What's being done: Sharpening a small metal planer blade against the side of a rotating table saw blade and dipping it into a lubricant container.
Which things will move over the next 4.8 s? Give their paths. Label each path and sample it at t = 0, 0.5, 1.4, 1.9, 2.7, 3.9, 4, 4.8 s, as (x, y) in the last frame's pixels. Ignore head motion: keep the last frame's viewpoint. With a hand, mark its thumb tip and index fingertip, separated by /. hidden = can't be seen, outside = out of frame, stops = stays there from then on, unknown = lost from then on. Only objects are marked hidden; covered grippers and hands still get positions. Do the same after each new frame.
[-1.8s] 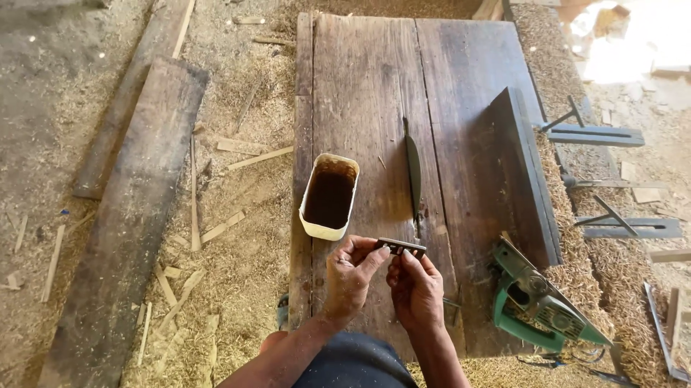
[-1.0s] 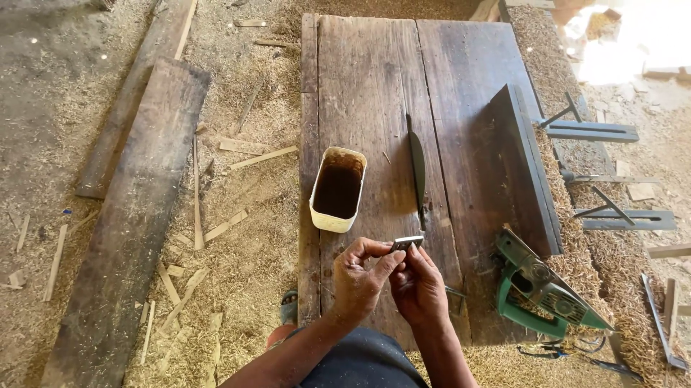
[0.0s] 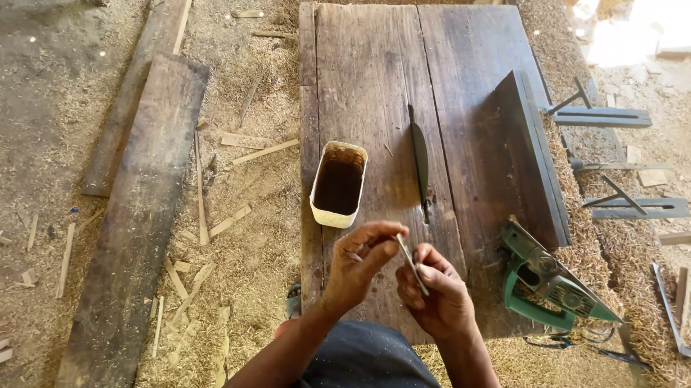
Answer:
small slotted metal planer blade: (411, 264) (402, 244) (389, 261) (437, 212) (422, 204) (437, 219) (430, 222) (402, 243)
left hand: (392, 245)/(397, 233) (400, 257)/(394, 255) (383, 229)/(383, 238) (381, 233)/(374, 224) (373, 236)/(374, 232) (366, 231)/(367, 223) (380, 232)/(380, 224) (399, 245)/(400, 247)
right hand: (431, 270)/(417, 261) (414, 254)/(410, 243) (408, 266)/(400, 253) (435, 220)/(434, 215) (423, 201)/(426, 198) (438, 230)/(437, 223) (431, 237)/(430, 233) (414, 240)/(412, 238)

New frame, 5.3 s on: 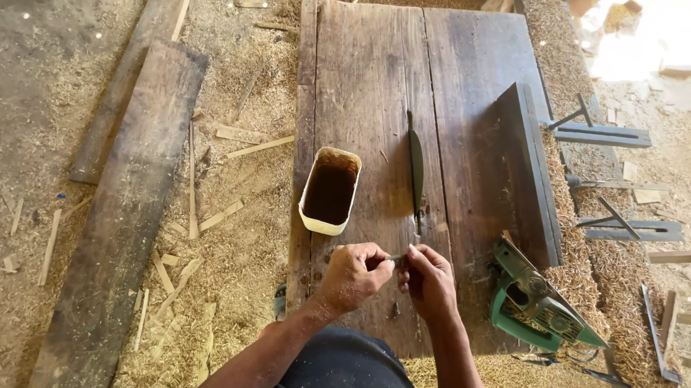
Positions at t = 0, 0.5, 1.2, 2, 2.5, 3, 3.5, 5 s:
small slotted metal planer blade: (395, 262) (399, 263) (399, 256) (424, 203) (426, 199) (427, 202) (427, 203) (388, 260)
left hand: (388, 262)/(387, 264) (393, 263)/(387, 265) (384, 252)/(385, 257) (371, 253)/(366, 247) (368, 255)/(363, 246) (362, 254)/(359, 247) (359, 253)/(360, 247) (388, 265)/(390, 264)
right hand: (415, 249)/(408, 256) (424, 247)/(405, 260) (417, 262)/(406, 259) (429, 203)/(429, 195) (428, 199)/(431, 192) (429, 200)/(430, 195) (430, 202)/(429, 196) (421, 258)/(404, 237)

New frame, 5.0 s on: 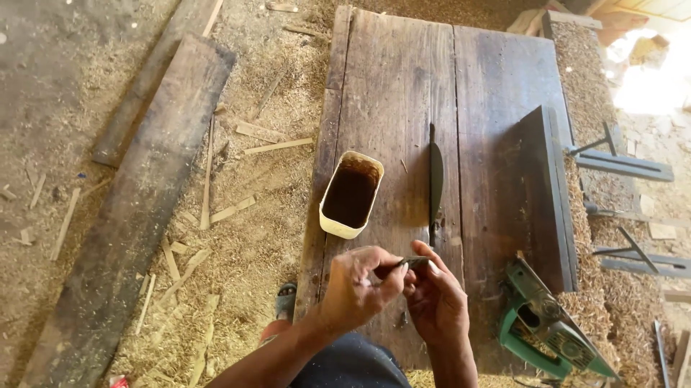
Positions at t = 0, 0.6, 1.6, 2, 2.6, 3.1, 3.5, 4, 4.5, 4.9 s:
small slotted metal planer blade: (402, 265) (425, 291) (423, 273) (405, 276) (410, 270) (416, 263) (438, 250) (441, 220) (425, 202) (417, 200)
left hand: (402, 270)/(404, 269) (415, 315)/(411, 307) (414, 305)/(407, 253) (424, 337)/(422, 250) (409, 340)/(411, 261) (398, 343)/(400, 268) (398, 326)/(393, 277) (397, 260)/(389, 241) (384, 236)/(385, 223) (383, 235)/(384, 222)
right hand: (434, 266)/(418, 244) (444, 279)/(424, 262) (440, 267)/(428, 259) (419, 274)/(411, 267) (427, 267)/(419, 262) (429, 260)/(421, 255) (446, 245)/(443, 233) (448, 222)/(444, 214) (430, 201)/(426, 193) (425, 199)/(420, 193)

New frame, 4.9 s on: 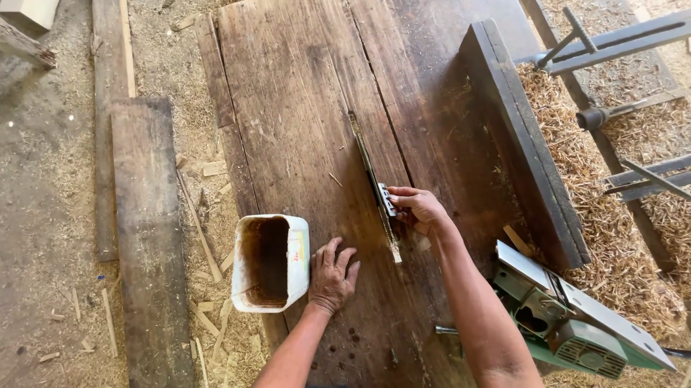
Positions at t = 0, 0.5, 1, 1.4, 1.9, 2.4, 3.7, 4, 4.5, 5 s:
small slotted metal planer blade: (385, 200) (384, 201) (381, 195) (381, 192) (381, 188) (381, 189) (385, 209) (393, 243) (371, 344) outside
left hand: (356, 264)/(352, 250) (357, 264)/(352, 250) (357, 265)/(352, 250) (356, 265)/(352, 251) (357, 268)/(352, 253) (358, 270)/(353, 255) (354, 269)/(350, 255) (352, 269)/(343, 251) (336, 352)/(335, 337) outside
right hand: (393, 197)/(388, 189) (390, 197)/(384, 190) (387, 192)/(382, 185) (385, 189)/(381, 183) (385, 186)/(382, 179) (385, 187)/(382, 179) (389, 206)/(384, 198) (397, 239)/(390, 227) (379, 315)/(365, 320) (320, 371)/(291, 376)

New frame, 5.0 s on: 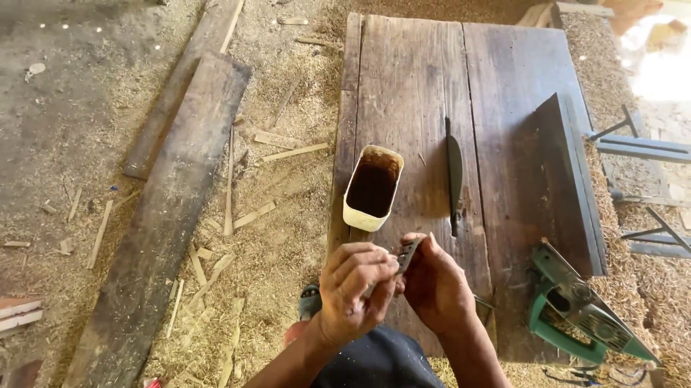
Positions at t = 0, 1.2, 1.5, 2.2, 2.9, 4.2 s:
small slotted metal planer blade: (406, 259) (389, 253) (408, 259) (394, 273) (416, 253) (462, 205)
left hand: (395, 269)/(391, 269) (364, 264)/(358, 262) (393, 285)/(400, 259) (413, 313)/(414, 248) (388, 299)/(392, 264) (398, 275)/(393, 259)
right hand: (435, 240)/(407, 241) (409, 260)/(402, 242) (419, 256)/(419, 240) (410, 266)/(421, 249) (428, 247)/(435, 232) (465, 203)/(466, 195)

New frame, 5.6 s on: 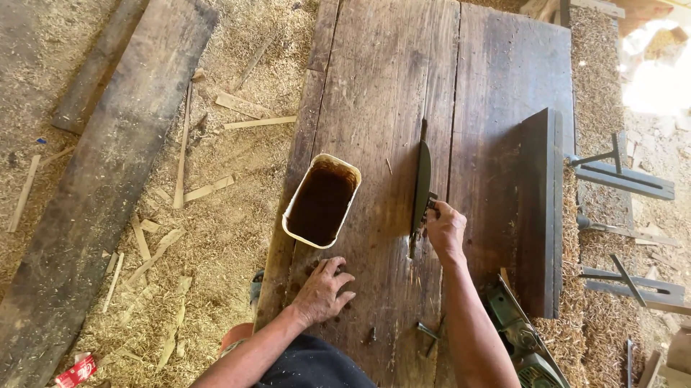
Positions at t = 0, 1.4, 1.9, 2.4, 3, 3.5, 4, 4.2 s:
small slotted metal planer blade: (429, 209) (429, 207) (431, 203) (438, 196) (465, 320) (425, 382) (417, 377) (417, 374)
left hand: (352, 297)/(350, 278) (352, 294)/(351, 276) (350, 294)/(350, 276) (351, 292)/(351, 274) (420, 349)/(419, 309) outside outside outside
right hand: (431, 207)/(432, 201) (432, 205)/(432, 198) (433, 202)/(435, 197) (442, 197)/(442, 193) (467, 315)/(465, 300) (486, 377)/(444, 323) (460, 336)/(436, 320) (464, 327)/(435, 320)

